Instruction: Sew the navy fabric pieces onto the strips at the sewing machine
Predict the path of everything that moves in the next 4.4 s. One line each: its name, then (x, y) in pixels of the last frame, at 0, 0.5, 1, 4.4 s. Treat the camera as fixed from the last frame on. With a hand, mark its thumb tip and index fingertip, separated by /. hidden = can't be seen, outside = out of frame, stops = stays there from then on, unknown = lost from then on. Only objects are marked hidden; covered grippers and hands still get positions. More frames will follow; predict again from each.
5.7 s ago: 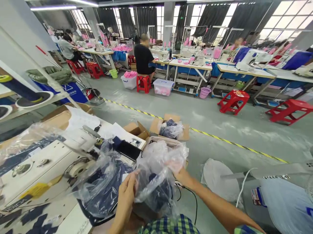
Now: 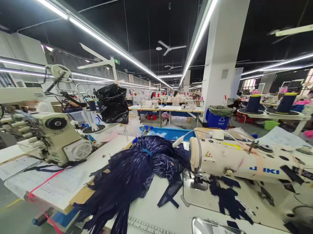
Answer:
single navy fabric strip: (170, 194) (168, 188) (177, 190) (190, 182)

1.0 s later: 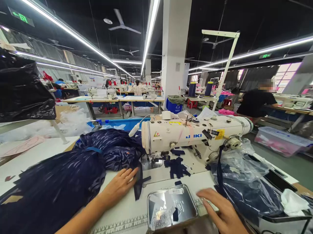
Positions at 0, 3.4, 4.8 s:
single navy fabric strip: (138, 181) (151, 168) (155, 171)
left hand: (130, 180)/(135, 179) (150, 181)/(157, 177) (150, 182)/(157, 177)
right hand: (196, 193)/(187, 187) (189, 179)/(182, 178) (171, 168)/(171, 173)

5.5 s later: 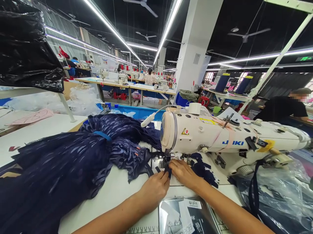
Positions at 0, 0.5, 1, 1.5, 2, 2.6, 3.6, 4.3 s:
single navy fabric strip: (164, 170) (165, 169) (165, 169) (165, 166) (166, 165) (166, 163) (161, 160) (161, 159)
small navy fabric tab: (169, 166) (169, 167) (167, 167) (167, 162) stops
left hand: (163, 188)/(169, 179) (164, 185)/(167, 183) (166, 184)/(169, 180) (165, 181)/(169, 175) (166, 178)/(170, 172) (165, 176)/(170, 170) (156, 170)/(167, 168) (159, 172)/(165, 168)
right hand: (173, 168)/(170, 170) (170, 166)/(171, 170) (174, 173)/(167, 170) (176, 169)/(167, 165) (177, 168)/(168, 164) (177, 166)/(167, 161) (173, 168)/(166, 168) (172, 171)/(167, 167)

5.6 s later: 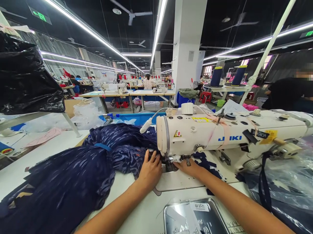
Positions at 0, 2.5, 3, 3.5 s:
bundle of navy strips tied with blue band: (86, 167) (86, 167) (85, 181) (121, 195)

